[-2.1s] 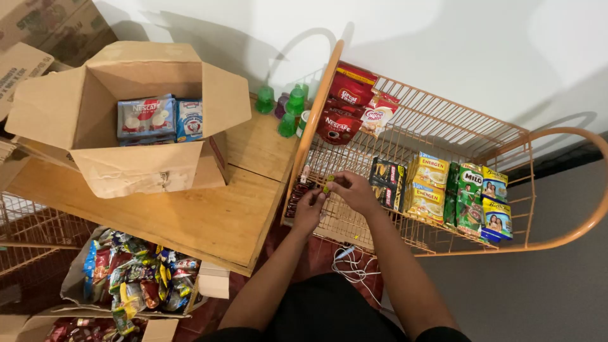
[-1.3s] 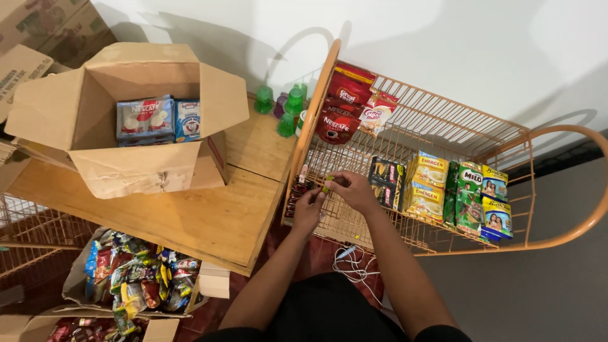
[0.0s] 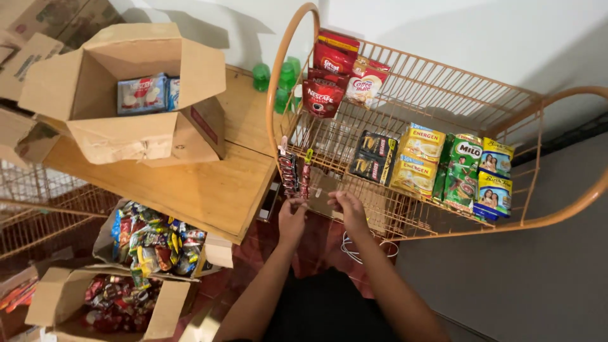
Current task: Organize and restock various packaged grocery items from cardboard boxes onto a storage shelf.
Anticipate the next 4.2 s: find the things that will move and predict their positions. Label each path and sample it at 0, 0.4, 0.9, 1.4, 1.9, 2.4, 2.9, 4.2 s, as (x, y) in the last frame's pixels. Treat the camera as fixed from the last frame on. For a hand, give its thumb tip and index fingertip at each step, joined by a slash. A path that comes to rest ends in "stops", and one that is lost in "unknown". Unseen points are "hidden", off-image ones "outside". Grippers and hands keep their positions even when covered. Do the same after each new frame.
large open cardboard box: (135, 97) (135, 97) (135, 97) (135, 97) (135, 97) (137, 126) (156, 136) (108, 111)
dark blue sachet strip: hidden hidden hidden hidden hidden (87, 148) (134, 161) (51, 115)
left hand: (305, 203)/(303, 201) (305, 225)/(303, 222) (270, 216)/(268, 212) (198, 187)/(197, 186) (59, 98)/(59, 92) (87, 157)/(93, 145) (134, 177)/(134, 162) (78, 117)/(74, 99)
right hand: (340, 193)/(330, 196) (322, 214)/(317, 216) (288, 210)/(283, 212) (212, 186)/(210, 188) (90, 102)/(95, 99) (103, 151)/(107, 147) (150, 153)/(146, 146) (93, 112)/(89, 101)

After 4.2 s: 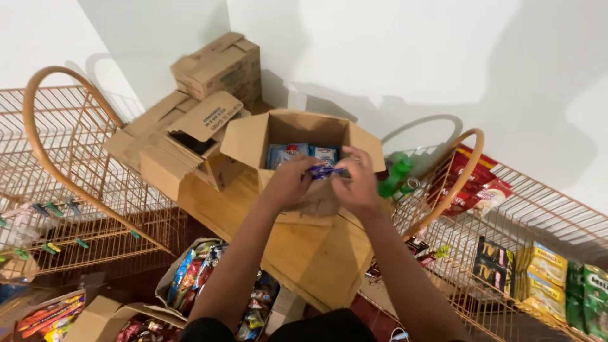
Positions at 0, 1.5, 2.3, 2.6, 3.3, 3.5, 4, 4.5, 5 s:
dark blue sachet strip: (323, 172) (467, 181) (485, 154) (504, 170) (457, 141) (455, 155) (466, 147) (458, 152) (458, 151)
left hand: (310, 171)/(317, 158) (435, 186)/(444, 175) (519, 132)/(530, 131) (555, 115)/(559, 109) (458, 154)/(459, 133) (444, 165)/(447, 151) (457, 162)/(465, 140) (455, 167)/(466, 144) (486, 177)/(476, 154)
right hand: (335, 173)/(340, 165) (528, 171)/(532, 162) (526, 177)/(537, 154) (556, 145)/(581, 115) (501, 150)/(508, 144) (493, 166)/(503, 159) (502, 158)/(501, 146) (499, 161)/(500, 146) (481, 163)/(480, 159)

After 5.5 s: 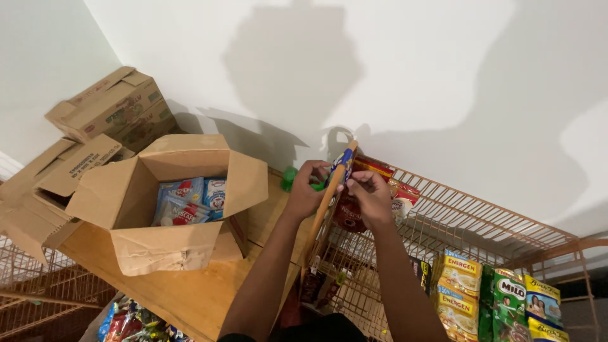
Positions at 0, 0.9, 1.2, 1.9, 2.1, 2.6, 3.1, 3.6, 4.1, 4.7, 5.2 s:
large open cardboard box: (173, 202) (173, 202) (173, 202) (173, 202) (172, 204) (161, 199) (172, 198) (181, 191) stops
light blue Nescafe sachet strip: (182, 213) (182, 213) (182, 213) (182, 213) (182, 213) (179, 211) (159, 202) (184, 207) (239, 241) (320, 282) (387, 339)
left hand: (341, 187)/(329, 166) (307, 203)/(301, 187) (288, 212)/(280, 192) (148, 216)/(151, 208) (150, 219)/(153, 211) (134, 227)/(142, 216) (131, 221)/(131, 207) (153, 217)/(148, 200) (209, 274)/(233, 233) (280, 296)/(295, 273) outside/(345, 309)
right hand: (351, 180)/(354, 176) (372, 201)/(371, 198) (367, 213)/(366, 209) (207, 222)/(208, 221) (177, 209)/(182, 206) (182, 225)/(187, 205) (177, 215)/(176, 202) (211, 187)/(202, 186) (261, 222)/(264, 234) (379, 275)/(372, 278) outside

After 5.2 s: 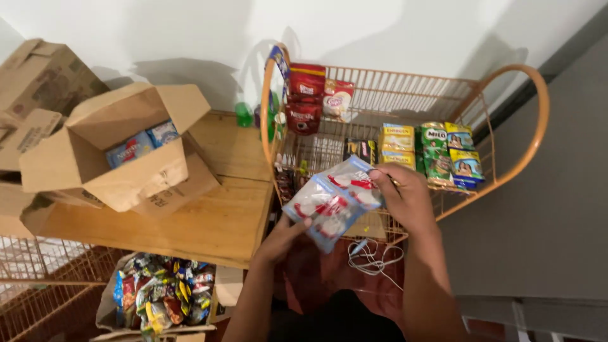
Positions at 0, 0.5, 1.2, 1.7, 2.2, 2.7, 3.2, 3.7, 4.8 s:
light blue Nescafe sachet strip: (337, 199) (367, 234) (335, 203) (325, 212) (343, 227) (344, 234) (345, 240) (340, 223) (342, 226)
left hand: (309, 220)/(306, 200) (358, 226)/(360, 213) (321, 179)/(321, 171) (292, 176)/(297, 168) (308, 257)/(334, 232) (341, 248)/(343, 238) (340, 259)/(346, 244) (331, 275)/(325, 232) (327, 227)/(323, 215)
right hand: (376, 172)/(378, 168) (367, 209)/(366, 207) (375, 221)/(349, 204) (341, 219)/(333, 213) (354, 199)/(346, 196) (374, 191)/(347, 208) (360, 220)/(340, 251) (357, 216)/(348, 204) (359, 222)/(356, 201)

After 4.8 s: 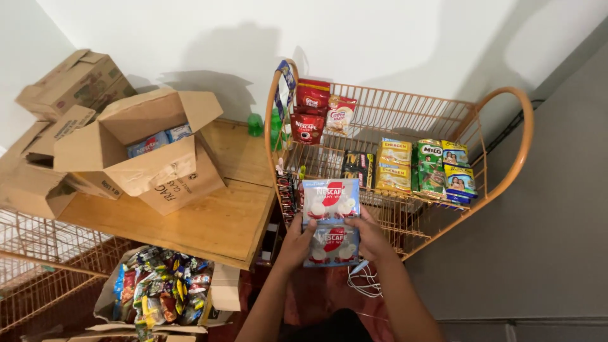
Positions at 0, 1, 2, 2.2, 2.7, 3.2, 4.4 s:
light blue Nescafe sachet strip: (331, 221) (346, 127) (324, 106) (323, 104) (323, 95) (343, 111) (341, 133)
black coffee sachet strip: (359, 168) (359, 168) (348, 166) (348, 171) (360, 136) (396, 152) (388, 152)
left hand: (314, 220)/(313, 210) (338, 125)/(334, 117) (320, 116)/(317, 101) (315, 113)/(313, 99) (315, 105)/(310, 92) (336, 117)/(332, 104) (337, 149)/(332, 136)
right hand: (347, 219)/(347, 201) (368, 137)/(377, 123) (344, 164)/(348, 141) (346, 165)/(348, 144) (361, 142)/(363, 127) (395, 142)/(394, 133) (331, 166)/(341, 156)

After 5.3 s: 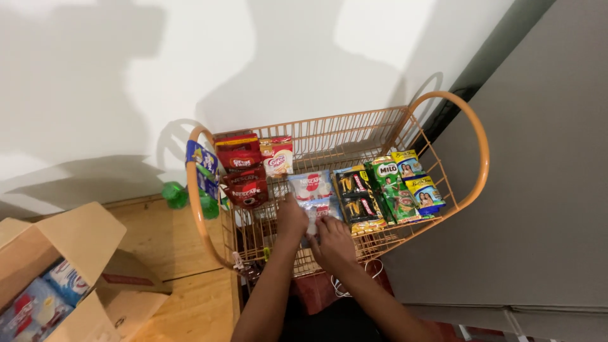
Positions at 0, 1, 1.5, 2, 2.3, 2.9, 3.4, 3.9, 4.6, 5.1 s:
large open cardboard box: (52, 285) (52, 285) (52, 285) (52, 285) (52, 285) (52, 285) (52, 285) (52, 285) (47, 312) (60, 288)
blue Bear Brand milk sachets: (67, 281) (67, 281) (67, 281) (67, 281) (67, 281) (67, 281) (67, 281) (67, 281) (110, 255) (7, 305)
left hand: (301, 210)/(292, 196) (311, 212)/(298, 197) (310, 225)/(307, 216) (314, 243)/(307, 230) (321, 262)/(313, 245) (307, 309)/(293, 290) (189, 341)/(176, 327) (27, 340)/outside outside outside
right hand: (311, 234)/(319, 220) (312, 242)/(313, 229) (316, 242)/(318, 225) (341, 246)/(346, 225) (359, 259)/(369, 234) (336, 293)/(335, 262) (240, 318)/(238, 282) (74, 308)/(72, 288) (90, 305)/(48, 295) outside

